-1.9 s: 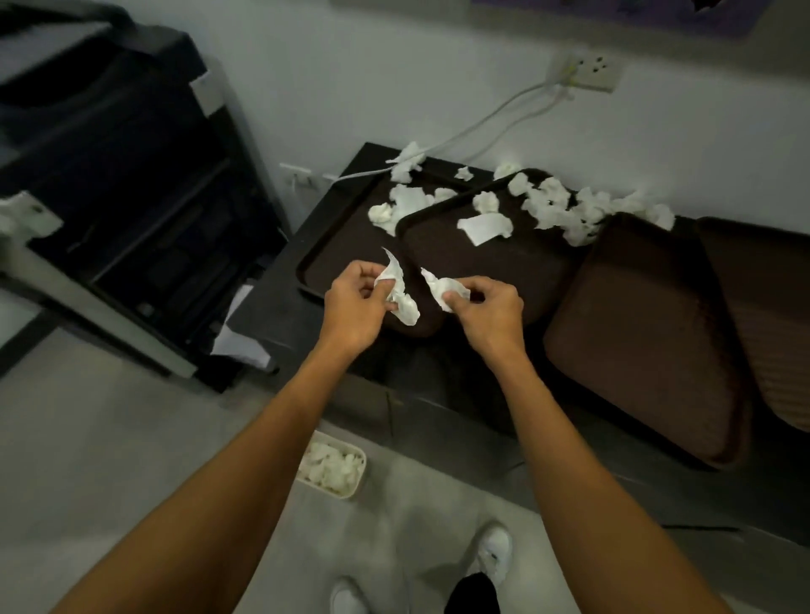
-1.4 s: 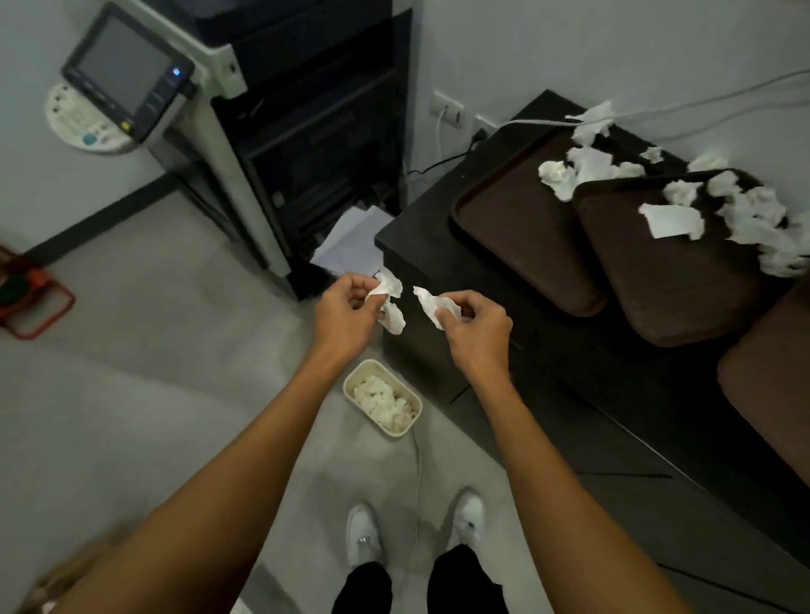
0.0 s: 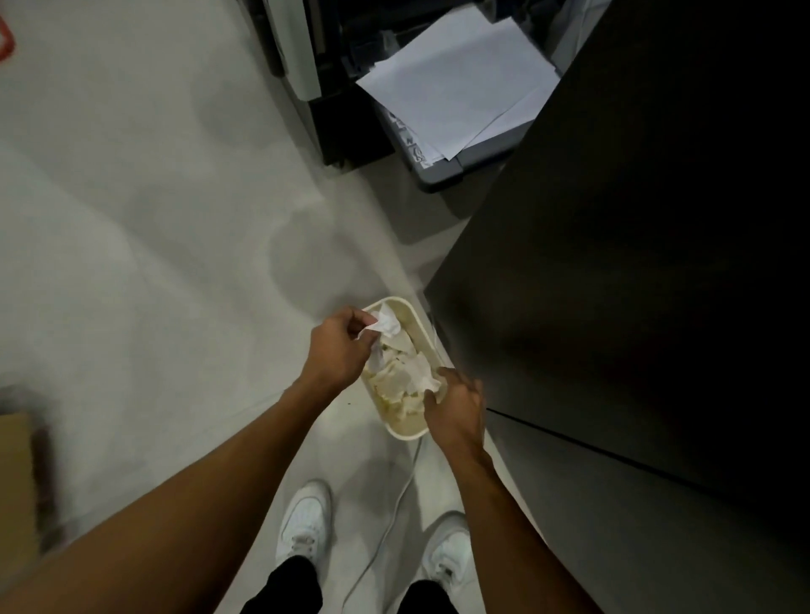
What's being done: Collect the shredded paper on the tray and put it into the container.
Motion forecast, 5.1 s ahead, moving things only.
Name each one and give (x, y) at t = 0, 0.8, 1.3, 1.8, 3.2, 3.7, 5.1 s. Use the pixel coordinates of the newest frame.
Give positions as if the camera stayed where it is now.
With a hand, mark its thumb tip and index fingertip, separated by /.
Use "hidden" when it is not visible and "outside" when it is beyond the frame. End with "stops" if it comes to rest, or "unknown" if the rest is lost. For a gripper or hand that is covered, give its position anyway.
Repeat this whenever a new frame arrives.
left hand: (377, 332)/(374, 328) (382, 383)/(383, 370) (424, 456)/(448, 392) unknown
right hand: (425, 392)/(437, 372) (424, 409)/(442, 389) (582, 552)/(614, 405) unknown

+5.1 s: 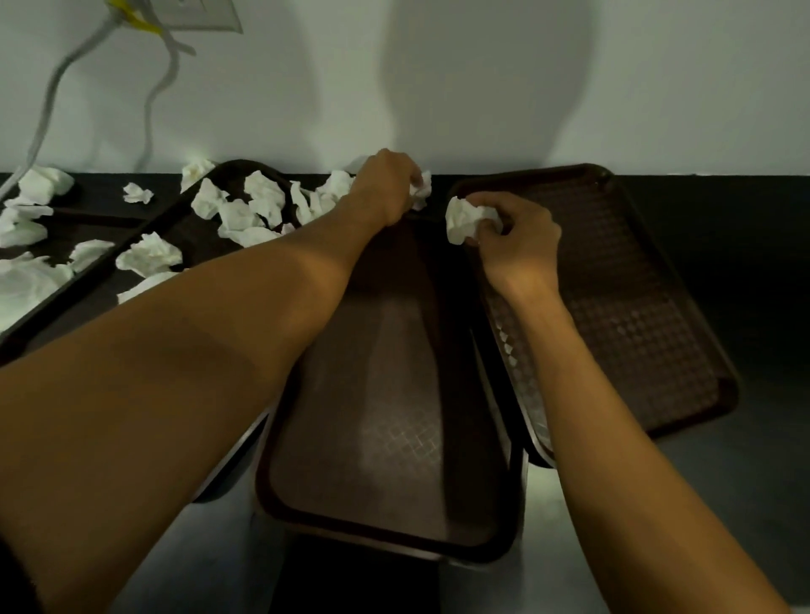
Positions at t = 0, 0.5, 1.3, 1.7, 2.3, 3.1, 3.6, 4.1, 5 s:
crumpled white paper wad: (467, 220) (413, 229) outside outside outside outside hidden hidden hidden
crumpled white paper scrap: (420, 189) (349, 183) (30, 449) outside outside outside (128, 613) hidden hidden
left hand: (418, 204)/(418, 181) (342, 180)/(343, 160) outside outside outside outside outside (163, 594)/(159, 578) outside
right hand: (486, 222)/(472, 197) (429, 231)/(429, 204) (70, 484)/(79, 441) outside outside (143, 604)/(140, 595) (202, 575)/(199, 550) (203, 582)/(203, 553) outside

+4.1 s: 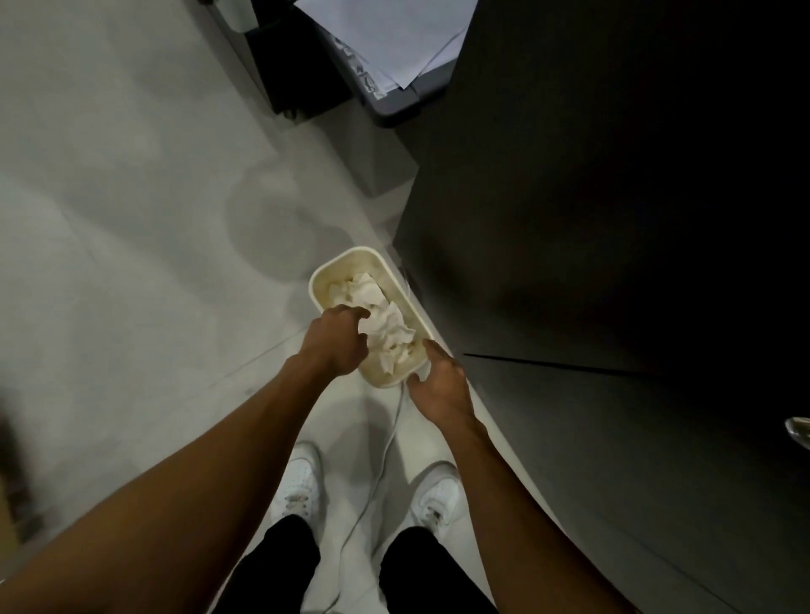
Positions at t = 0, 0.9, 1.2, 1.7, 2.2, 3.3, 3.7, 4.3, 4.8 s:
left hand: (365, 335)/(366, 312) (443, 140)/(492, 97) unknown
right hand: (404, 373)/(420, 344) (705, 388)/(716, 159) unknown

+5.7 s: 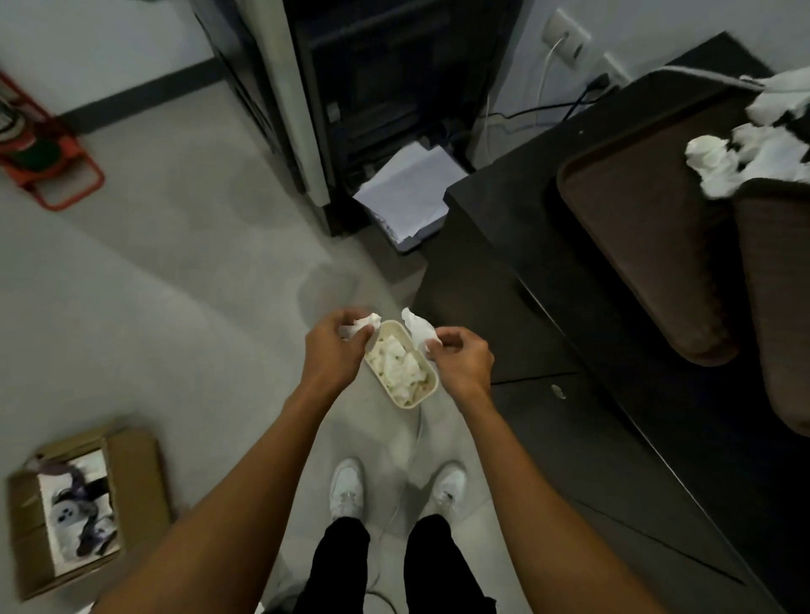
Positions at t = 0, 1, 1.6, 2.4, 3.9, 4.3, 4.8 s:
small crumpled white paper wad: (361, 325) (374, 363) hidden hidden hidden hidden hidden
left hand: (370, 325)/(367, 316) (380, 362)/(379, 357) (398, 385)/(402, 368) (396, 355)/(403, 344) outside outside outside
right hand: (431, 342)/(435, 334) (427, 389)/(430, 374) (424, 391)/(430, 374) (432, 372)/(445, 346) outside outside outside

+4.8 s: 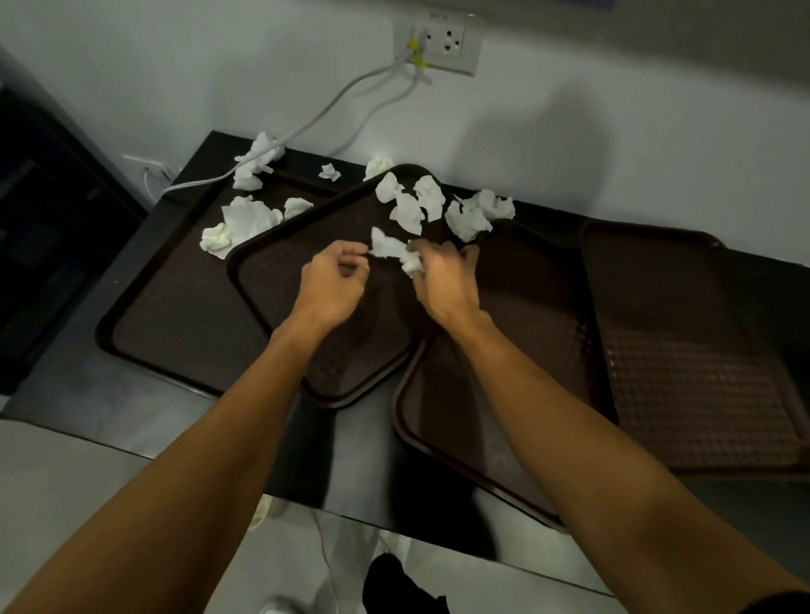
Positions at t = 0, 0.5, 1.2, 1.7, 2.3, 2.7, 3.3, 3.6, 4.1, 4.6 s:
twisted white paper strip: (396, 251) (388, 259) (445, 244) (477, 255) (428, 269) (314, 304) (35, 472) (26, 530) (131, 505) (183, 484)
broad crumpled white paper scrap: (406, 213) (406, 213) (406, 213) (414, 220) (369, 236) (241, 288) outside outside (75, 538) (149, 532)
left hand: (365, 263)/(365, 248) (354, 257)/(356, 242) (385, 223)/(391, 210) (403, 228)/(410, 201) (370, 252)/(352, 229) (244, 302)/(226, 279) outside outside (81, 542)/(66, 537) (155, 534)/(143, 532)
right hand: (420, 275)/(412, 249) (398, 288)/(395, 240) (440, 246)/(449, 230) (474, 255)/(487, 238) (425, 277)/(437, 259) (311, 311)/(327, 290) (41, 475)/(41, 463) (34, 530)/(31, 514) (143, 505)/(139, 494) (191, 488)/(191, 477)

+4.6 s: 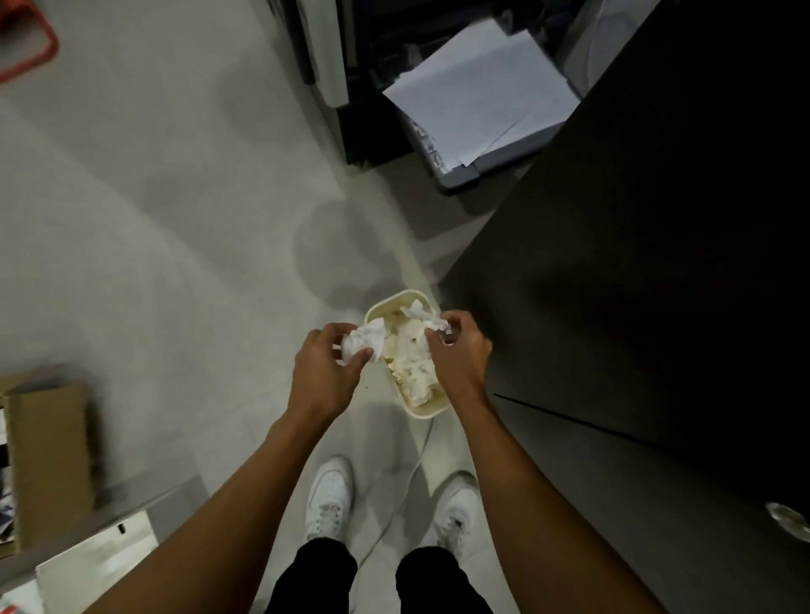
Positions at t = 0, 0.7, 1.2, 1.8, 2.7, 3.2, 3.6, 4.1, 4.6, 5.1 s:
broad crumpled white paper scrap: (363, 339) (390, 340) hidden hidden hidden hidden hidden hidden hidden hidden
left hand: (370, 349)/(355, 330) (394, 348)/(383, 329) (391, 366)/(380, 345) (443, 359)/(427, 309) unknown
right hand: (430, 331)/(439, 318) (442, 374)/(451, 346) (445, 380)/(454, 349) (512, 386)/(549, 311) unknown

